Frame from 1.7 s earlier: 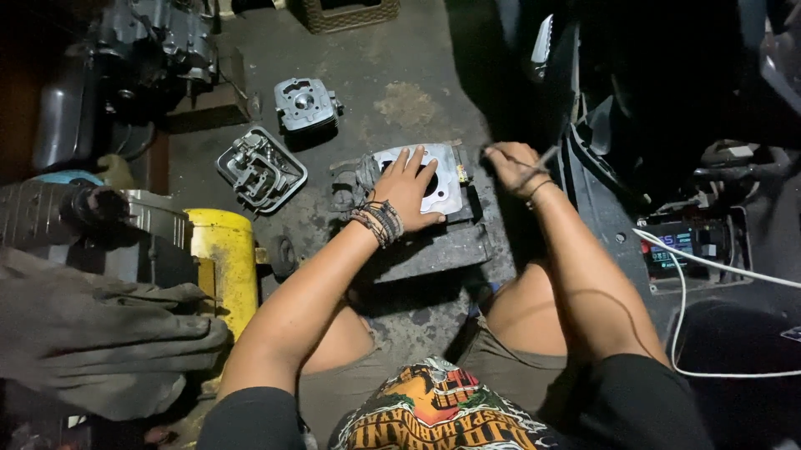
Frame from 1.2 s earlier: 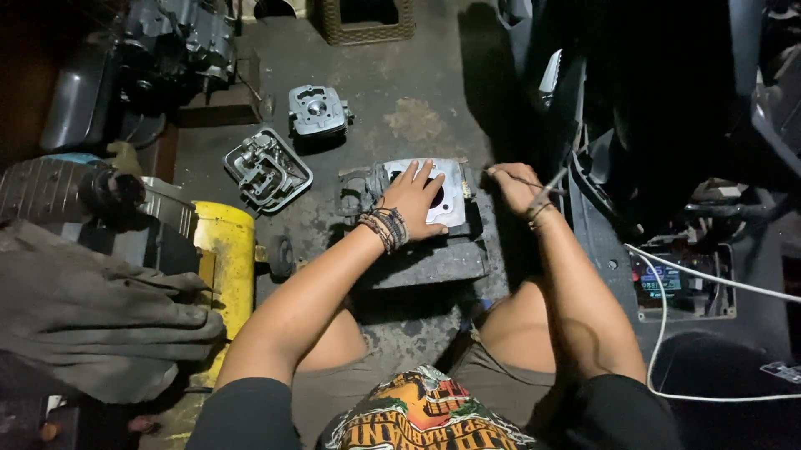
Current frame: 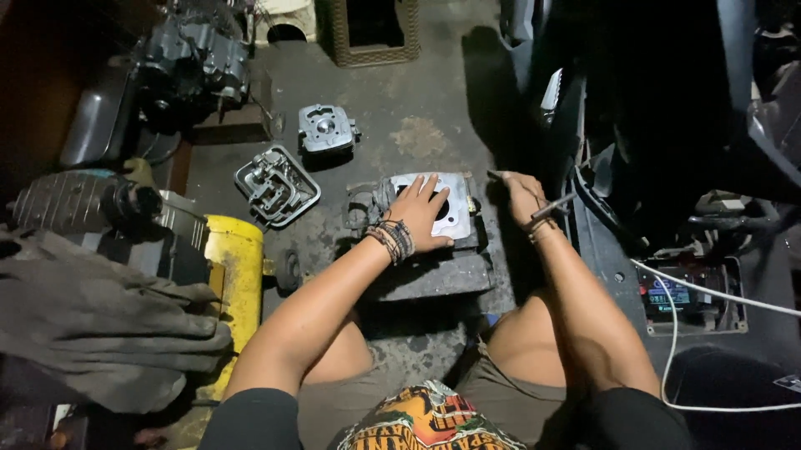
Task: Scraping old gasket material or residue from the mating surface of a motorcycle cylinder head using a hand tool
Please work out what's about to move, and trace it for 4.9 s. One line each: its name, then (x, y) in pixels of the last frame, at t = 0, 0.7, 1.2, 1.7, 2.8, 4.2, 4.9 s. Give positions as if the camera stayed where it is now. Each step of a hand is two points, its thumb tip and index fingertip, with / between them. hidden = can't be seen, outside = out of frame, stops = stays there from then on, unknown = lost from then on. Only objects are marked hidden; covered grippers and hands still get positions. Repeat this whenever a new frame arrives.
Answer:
right hand: (502, 174)/(502, 175) (494, 195)/(483, 199) (495, 192)/(486, 197) (490, 194)/(493, 208) (491, 185)/(495, 200) (497, 192)/(494, 201) (497, 192)/(494, 204)

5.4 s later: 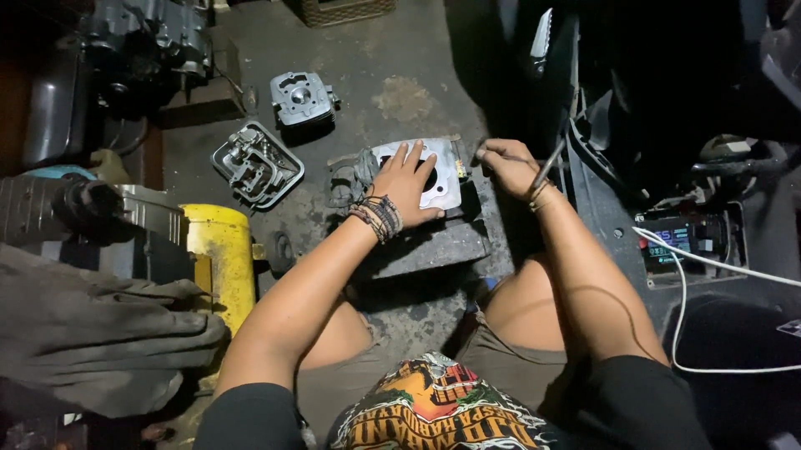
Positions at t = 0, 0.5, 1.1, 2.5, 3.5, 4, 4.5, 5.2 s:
right hand: (481, 155)/(483, 170) (479, 159)/(479, 173) (475, 157)/(479, 170) (474, 156)/(476, 174) (475, 156)/(469, 166) (478, 158)/(470, 167) (475, 151)/(474, 159) (485, 142)/(478, 150)

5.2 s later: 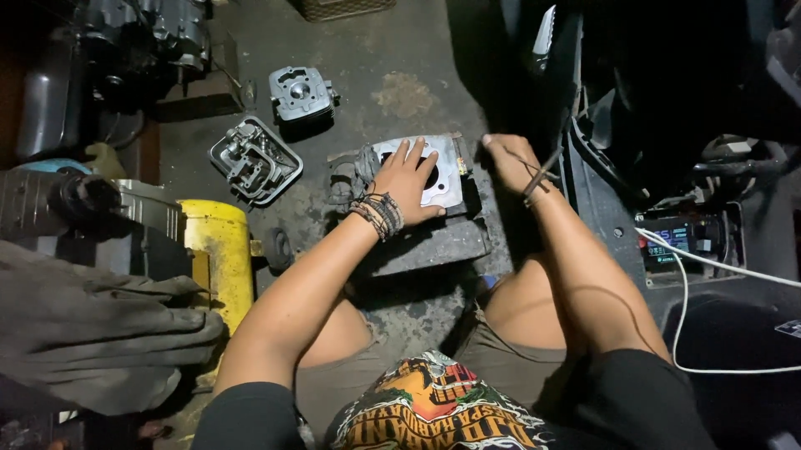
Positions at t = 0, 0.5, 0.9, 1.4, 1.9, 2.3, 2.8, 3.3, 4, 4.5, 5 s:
right hand: (485, 140)/(478, 147) (488, 143)/(478, 151) (494, 139)/(491, 150) (495, 140)/(494, 154) (485, 146)/(478, 153) (481, 156)/(473, 168) (479, 159)/(476, 174) (483, 157)/(477, 166) (484, 153)/(478, 161) (485, 158)/(480, 170) (484, 159)/(482, 170)

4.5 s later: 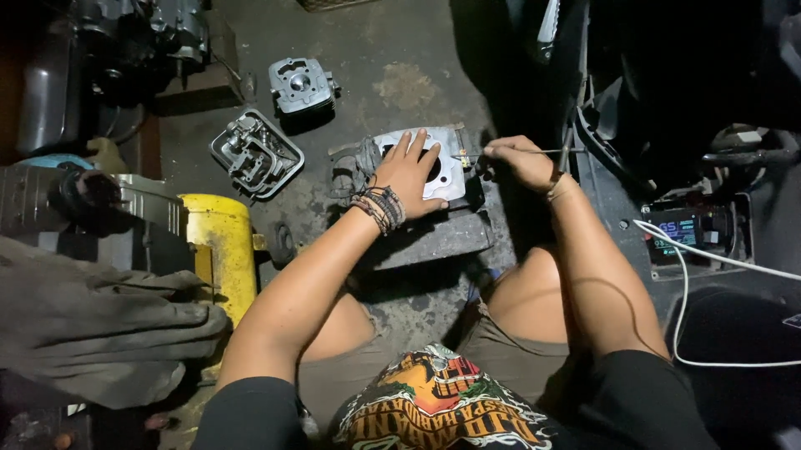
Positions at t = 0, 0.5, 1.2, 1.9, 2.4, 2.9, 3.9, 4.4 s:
right hand: (488, 151)/(484, 162) (488, 151)/(486, 163) (501, 138)/(495, 148) (490, 144)/(485, 158) (493, 143)/(485, 152) (497, 139)/(488, 147) (497, 133)/(492, 135) (492, 138)/(489, 145)

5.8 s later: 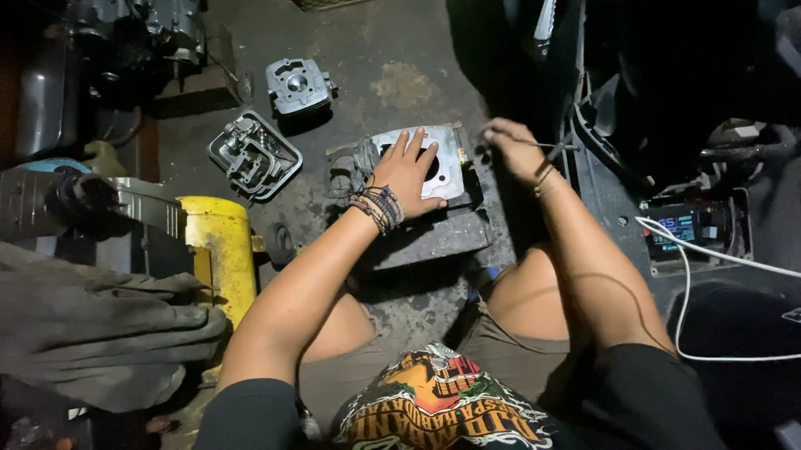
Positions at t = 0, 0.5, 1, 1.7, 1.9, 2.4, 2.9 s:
right hand: (489, 144)/(477, 145) (482, 141)/(471, 139) (494, 140)/(484, 138) (481, 145)/(466, 145) (473, 152)/(462, 151) (476, 147)/(469, 145) (484, 148)/(472, 148)

